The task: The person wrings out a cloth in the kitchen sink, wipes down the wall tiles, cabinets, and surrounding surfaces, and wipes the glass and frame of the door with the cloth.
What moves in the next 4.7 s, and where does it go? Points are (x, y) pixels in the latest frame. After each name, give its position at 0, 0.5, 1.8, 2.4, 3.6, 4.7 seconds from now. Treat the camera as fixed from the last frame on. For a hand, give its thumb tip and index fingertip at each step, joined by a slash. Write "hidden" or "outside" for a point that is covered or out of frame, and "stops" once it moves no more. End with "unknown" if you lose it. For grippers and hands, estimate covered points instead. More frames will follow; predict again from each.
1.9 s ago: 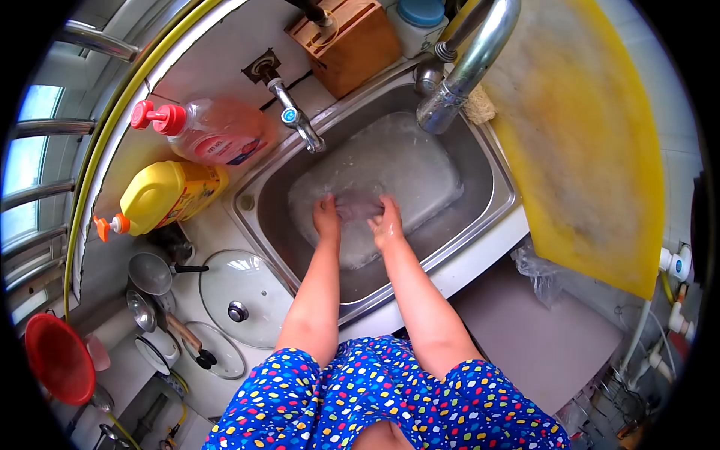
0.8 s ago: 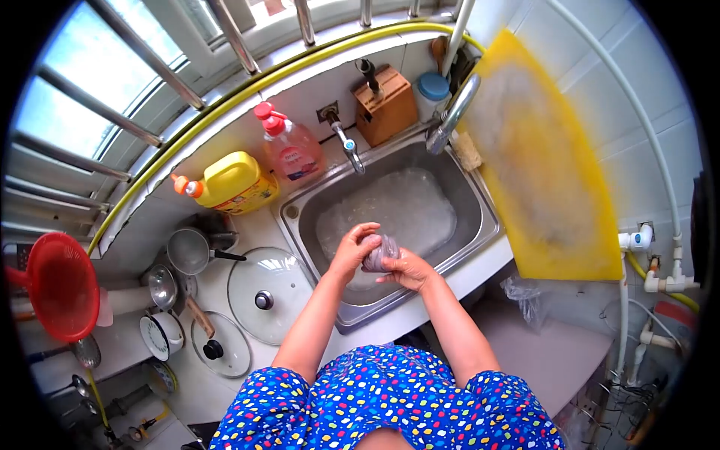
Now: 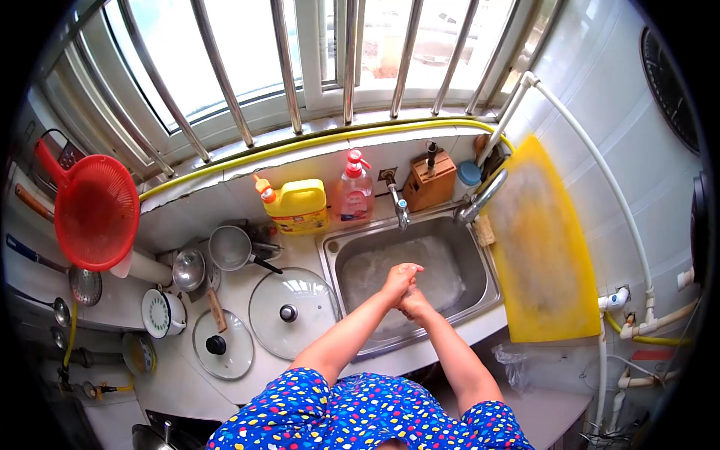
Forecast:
left hand: (418, 268)/(425, 270) (401, 272)/(403, 280) (407, 306)/(404, 303) (395, 306)/(391, 298) (261, 434)/(273, 415) outside
right hand: (389, 301)/(395, 292) (395, 305)/(399, 308) (411, 297)/(412, 297) (422, 303)/(419, 287) outside/(278, 446) outside

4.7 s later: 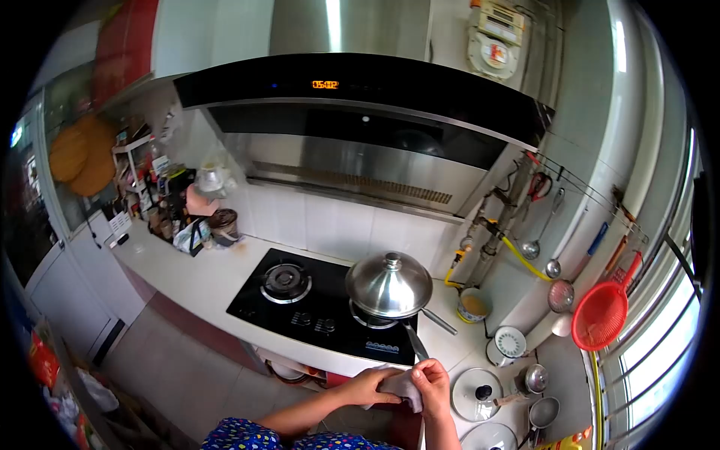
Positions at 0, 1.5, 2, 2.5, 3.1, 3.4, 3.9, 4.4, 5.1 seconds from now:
grey-mauve cleaning cloth: (403, 387) (165, 269) (175, 274) (175, 263) (148, 253) (147, 225) (162, 176) (188, 120) (225, 51)
left hand: (401, 400)/(405, 374) (134, 251)/(148, 252) (158, 246)/(162, 253) (164, 251)/(160, 241) (138, 253)/(137, 258) (146, 219)/(150, 217) (157, 176)/(160, 172) (181, 129)/(185, 117) (204, 141)/(199, 111)
right hand: (410, 372)/(417, 368) (191, 252)/(195, 256) (204, 278)/(206, 266) (199, 261)/(198, 253) (155, 243)/(159, 247) (157, 221)/(148, 223) (169, 175)/(169, 179) (193, 116)/(191, 111) (218, 66)/(221, 54)

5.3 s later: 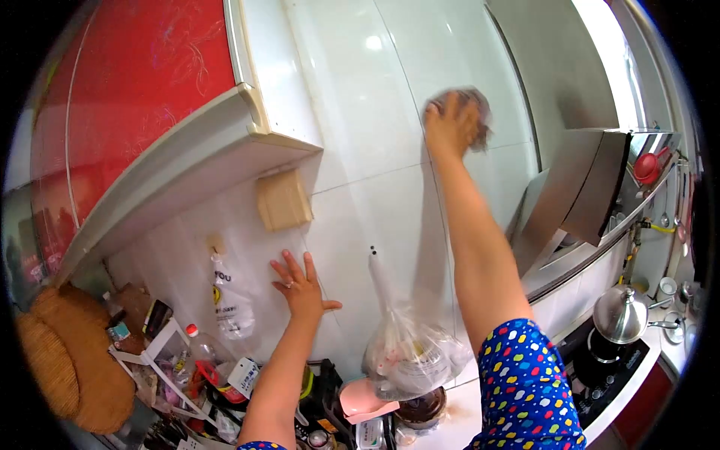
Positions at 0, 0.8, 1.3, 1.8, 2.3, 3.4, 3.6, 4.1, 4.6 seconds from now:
grey-mauve cleaning cloth: (461, 115) (473, 191) (426, 253) (426, 209) (445, 118) (253, 29) (295, 51) (230, 39) (117, 101)
left hand: (339, 307)/(302, 253) (338, 307)/(303, 256) (338, 306)/(303, 257) (338, 305)/(302, 256) (339, 306)/(304, 259) (340, 307)/(304, 264) (341, 310)/(306, 270) (336, 325)/(316, 289) (99, 272)/(60, 248)
right hand: (433, 107)/(456, 94) (453, 187)/(477, 179) (409, 276)/(408, 254) (398, 235)/(408, 209) (413, 119)/(431, 102) outside (282, 35)/(285, 46) (239, 88)/(233, 31) (110, 152)/(105, 115)

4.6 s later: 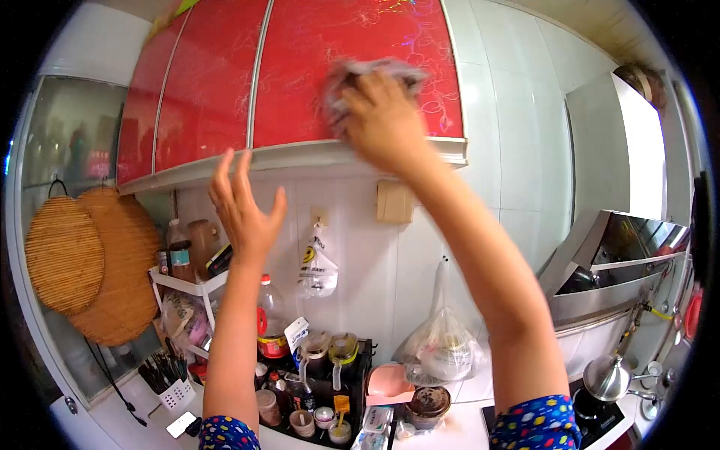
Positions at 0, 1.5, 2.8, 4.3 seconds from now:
grey-mauve cleaning cloth: (369, 90) (292, 159) (358, 27) (411, 61)
left hand: (276, 190)/(255, 153) (229, 183)/(221, 153) (272, 120)/(253, 90) (268, 127)/(254, 94)
right hand: (349, 117)/(349, 90) (301, 192)/(286, 179) (341, 33)/(357, 14) (405, 80)/(414, 46)

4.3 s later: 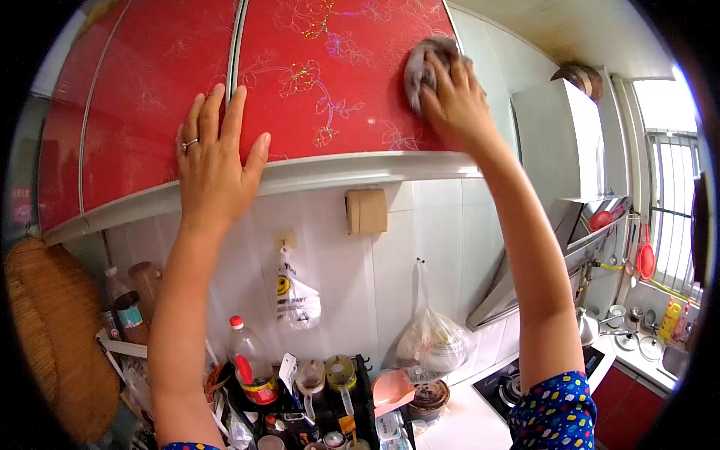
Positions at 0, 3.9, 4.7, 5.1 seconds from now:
grey-mauve cleaning cloth: (430, 70) hidden (145, 158) (89, 116)

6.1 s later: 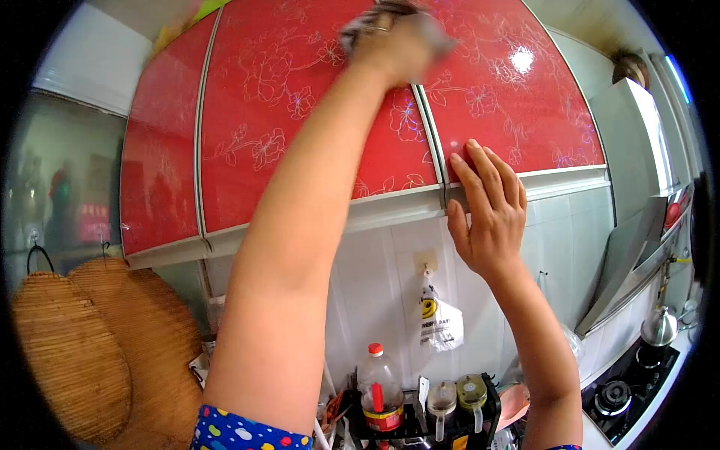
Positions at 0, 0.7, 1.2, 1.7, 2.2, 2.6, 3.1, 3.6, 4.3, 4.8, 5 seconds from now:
grey-mauve cleaning cloth: (394, 32) (163, 127) (191, 95) (134, 194) (130, 241) (190, 247) (133, 262) (139, 273) (218, 257) (191, 257) (238, 252)
left hand: (419, 49)/(408, 37) (186, 114)/(176, 100) (202, 101)/(196, 80) (147, 187)/(137, 175) (148, 236)/(136, 225) (204, 266)/(193, 250) (141, 264)/(136, 257) (130, 256)/(146, 262) (176, 261)/(198, 239) (167, 257)/(177, 236) (202, 244)/(214, 222)
right hand: (456, 203)/(461, 158) (441, 176)/(431, 151) (365, 161)/(354, 125) (378, 154)/(361, 123) (371, 154)/(359, 122) (371, 155)/(359, 122) (361, 159)/(352, 125) (359, 160)/(348, 126) (368, 154)/(353, 123) (370, 153)/(356, 122) (334, 173)/(306, 146)

